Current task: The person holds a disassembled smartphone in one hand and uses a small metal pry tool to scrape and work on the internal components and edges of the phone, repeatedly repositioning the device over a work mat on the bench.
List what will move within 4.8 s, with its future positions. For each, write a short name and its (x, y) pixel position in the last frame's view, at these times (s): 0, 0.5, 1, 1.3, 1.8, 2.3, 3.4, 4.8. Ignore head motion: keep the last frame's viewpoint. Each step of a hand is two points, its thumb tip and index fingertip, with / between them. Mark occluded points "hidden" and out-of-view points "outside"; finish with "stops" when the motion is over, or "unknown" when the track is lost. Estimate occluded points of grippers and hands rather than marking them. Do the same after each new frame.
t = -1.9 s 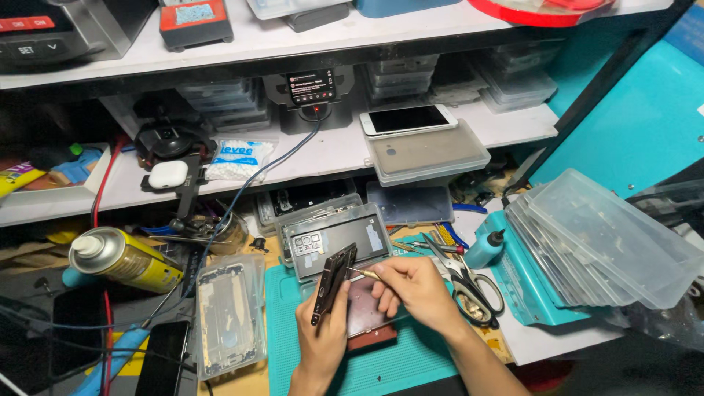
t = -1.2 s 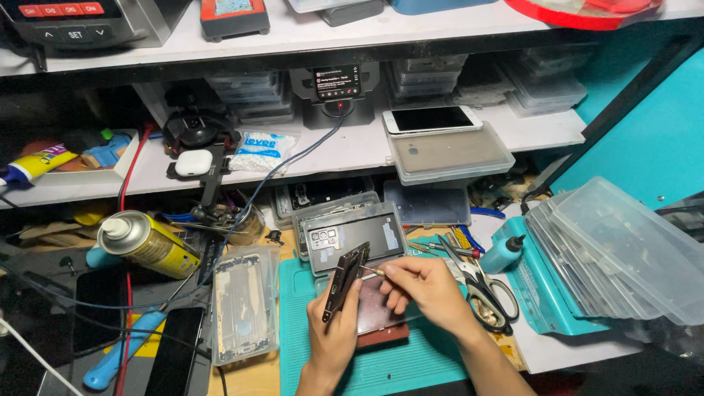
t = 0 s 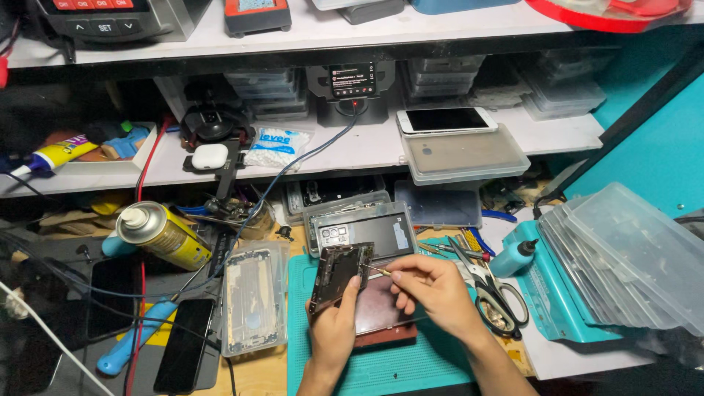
disassembled smartphone: (340, 278) (282, 277) (274, 282) (278, 284) (306, 278) (327, 280) (329, 281) (355, 290)
small metal pry tool: (396, 276) (397, 277) (402, 277) (412, 263) (402, 257) (404, 265) (392, 270) (408, 265)
left hand: (355, 283)/(359, 285) (296, 280)/(301, 271) (285, 285)/(289, 275) (287, 283)/(288, 274) (315, 280)/(314, 269) (344, 287)/(345, 288) (346, 287)/(346, 283) (368, 280)/(362, 257)
right hand: (398, 277)/(387, 269) (401, 274)/(383, 266) (392, 280)/(380, 259) (395, 268)/(390, 266) (398, 267)/(396, 262) (400, 270)/(405, 257) (389, 275)/(394, 268) (411, 266)/(405, 265)

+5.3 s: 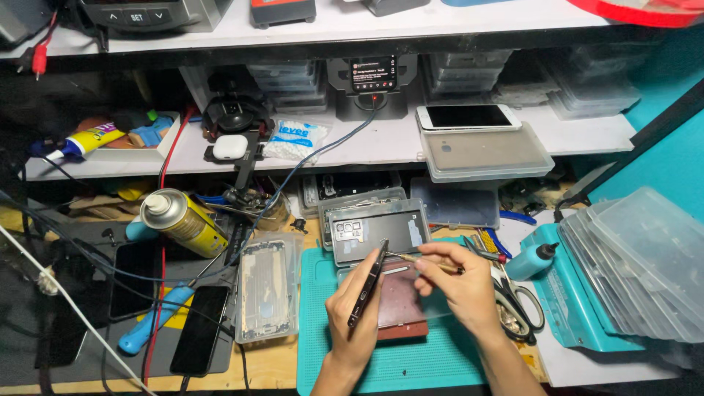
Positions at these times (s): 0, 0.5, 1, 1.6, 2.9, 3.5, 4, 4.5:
disassembled smartphone: (368, 284) (371, 289) (364, 282) (363, 275) (358, 265) (315, 265) (297, 264) (315, 263)
small metal pry tool: (424, 262) (425, 260) (423, 254) (418, 253) (420, 264) (444, 256) (421, 251) (425, 249)
left hand: (380, 276)/(375, 249) (374, 285)/(377, 248) (371, 271)/(369, 244) (375, 268)/(369, 243) (373, 274)/(375, 274) (326, 269)/(324, 258) (314, 276)/(309, 255) (337, 276)/(329, 258)
right hand: (427, 263)/(422, 254) (435, 253)/(424, 256) (428, 254)/(422, 254) (425, 249)/(419, 256) (415, 262)/(411, 258) (440, 261)/(434, 245) (417, 255)/(409, 250) (421, 253)/(417, 258)

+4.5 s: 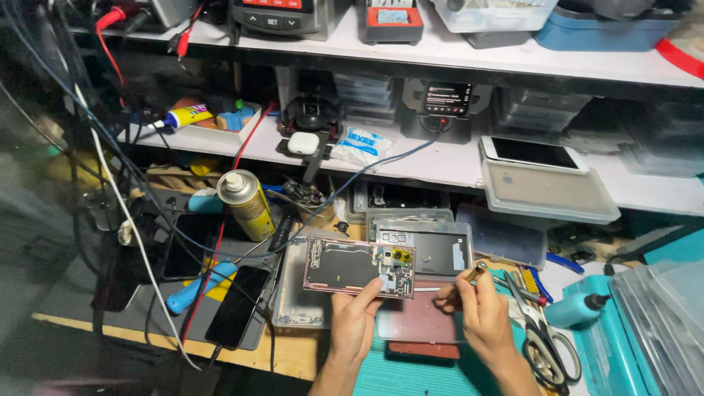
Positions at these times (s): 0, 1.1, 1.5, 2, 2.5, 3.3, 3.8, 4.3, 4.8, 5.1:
disassembled smartphone: (359, 267) (381, 274) (380, 276) (380, 279) (381, 279) (385, 283) (383, 276) (380, 277) (382, 280) (398, 291)
small metal pry tool: (468, 276) (450, 298) (447, 299) (447, 300) (447, 301) (448, 301) (450, 301) (446, 299) stops
left hand: (378, 284)/(373, 265) (404, 291)/(405, 288) (405, 292)/(406, 289) (405, 293)/(404, 293) (405, 293)/(404, 291) (410, 295)/(408, 288) (403, 293)/(405, 292) (395, 290)/(401, 294) (398, 294)/(402, 293) (407, 295)/(409, 275)
right hand: (463, 279)/(457, 283) (446, 299)/(441, 285) (443, 302)/(439, 286) (442, 298)/(439, 287) (444, 299)/(439, 288) (444, 297)/(440, 288) (445, 297)/(440, 287) (442, 296)/(437, 285) (442, 297)/(438, 286) (446, 294)/(439, 297)

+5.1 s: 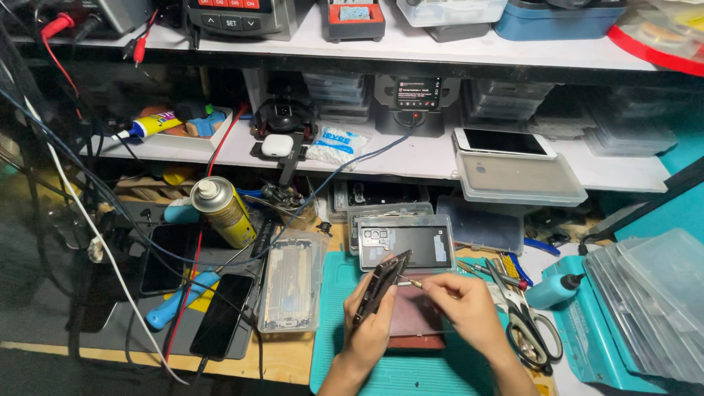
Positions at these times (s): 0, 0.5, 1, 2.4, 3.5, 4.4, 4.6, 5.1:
disassembled smartphone: (381, 286) (414, 289) (411, 287) (395, 294) (399, 284) (393, 281) (393, 281) (382, 278)
small metal pry tool: (427, 287) (442, 287) (439, 285) (424, 283) (437, 285) (432, 283) stops
left hand: (390, 289)/(391, 270) (417, 292)/(408, 262) (404, 299)/(412, 262) (394, 291)/(398, 257) (409, 286)/(408, 256) (402, 281)/(400, 255) (403, 281)/(400, 255) (394, 282)/(395, 273)
right hand: (429, 285)/(422, 289) (438, 286)/(434, 279) (444, 281)/(432, 280) (431, 281)/(422, 282) (438, 286)/(430, 278) (435, 279)/(424, 274) (435, 283)/(426, 273) (431, 287)/(421, 281)

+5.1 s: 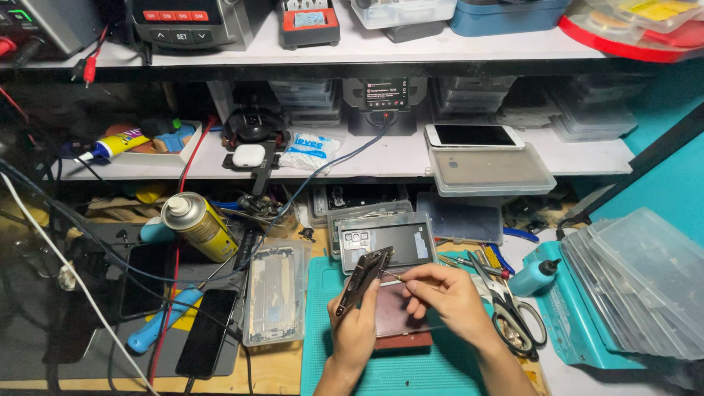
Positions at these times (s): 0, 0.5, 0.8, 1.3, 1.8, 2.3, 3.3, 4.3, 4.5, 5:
disassembled smartphone: (364, 279) (317, 269) (296, 276) (302, 274) (307, 272) (324, 272) (327, 278) (384, 297) (381, 297) (385, 286)
small metal pry tool: (411, 280) (422, 282) (421, 279) (428, 264) (419, 264) (424, 275) (410, 289) (412, 282) (412, 281) (425, 281)
left hand: (376, 283)/(377, 274) (331, 276)/(340, 274) (314, 282)/(316, 271) (326, 283)/(324, 269) (339, 287)/(336, 272) (359, 287)/(355, 273) (360, 294)/(359, 285) (383, 295)/(386, 267) (380, 293)/(384, 265) (394, 286)/(392, 259)
right hand: (412, 284)/(403, 279) (426, 278)/(408, 266) (413, 277)/(403, 259) (416, 272)/(412, 269) (418, 273)/(415, 268) (425, 281)/(421, 270) (401, 286)/(397, 276) (418, 279)/(414, 291) (415, 284)/(410, 286) (427, 283)/(422, 278)

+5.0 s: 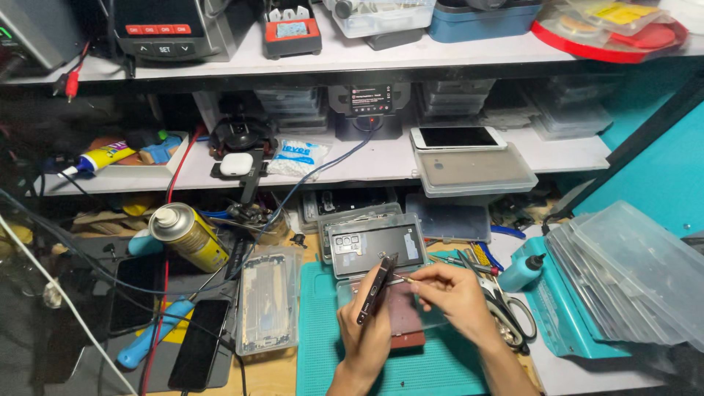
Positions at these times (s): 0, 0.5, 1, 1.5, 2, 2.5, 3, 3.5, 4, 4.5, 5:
disassembled smartphone: (376, 288) (366, 281) (360, 271) (353, 274) (356, 279) (361, 269) stops
small metal pry tool: (416, 282) (413, 280) (407, 273) (401, 272) (401, 279) (410, 281) stops
left hand: (385, 287)/(381, 261) (381, 289)/(383, 282) (376, 282)/(376, 276) (369, 281)/(370, 276) (372, 289)/(372, 280) (378, 288)/(379, 285) (381, 287)/(383, 287) (381, 286)/(383, 284) (380, 286)/(383, 288) stops
right hand: (418, 283)/(413, 279) (414, 282)/(411, 280) (410, 272)/(406, 275) (402, 275)/(398, 272) (408, 278)/(401, 282) (415, 279)/(409, 287) (415, 281)/(407, 274) (416, 281)/(408, 277) (416, 277)/(406, 278) (411, 282)/(403, 275) (414, 276)/(404, 279)

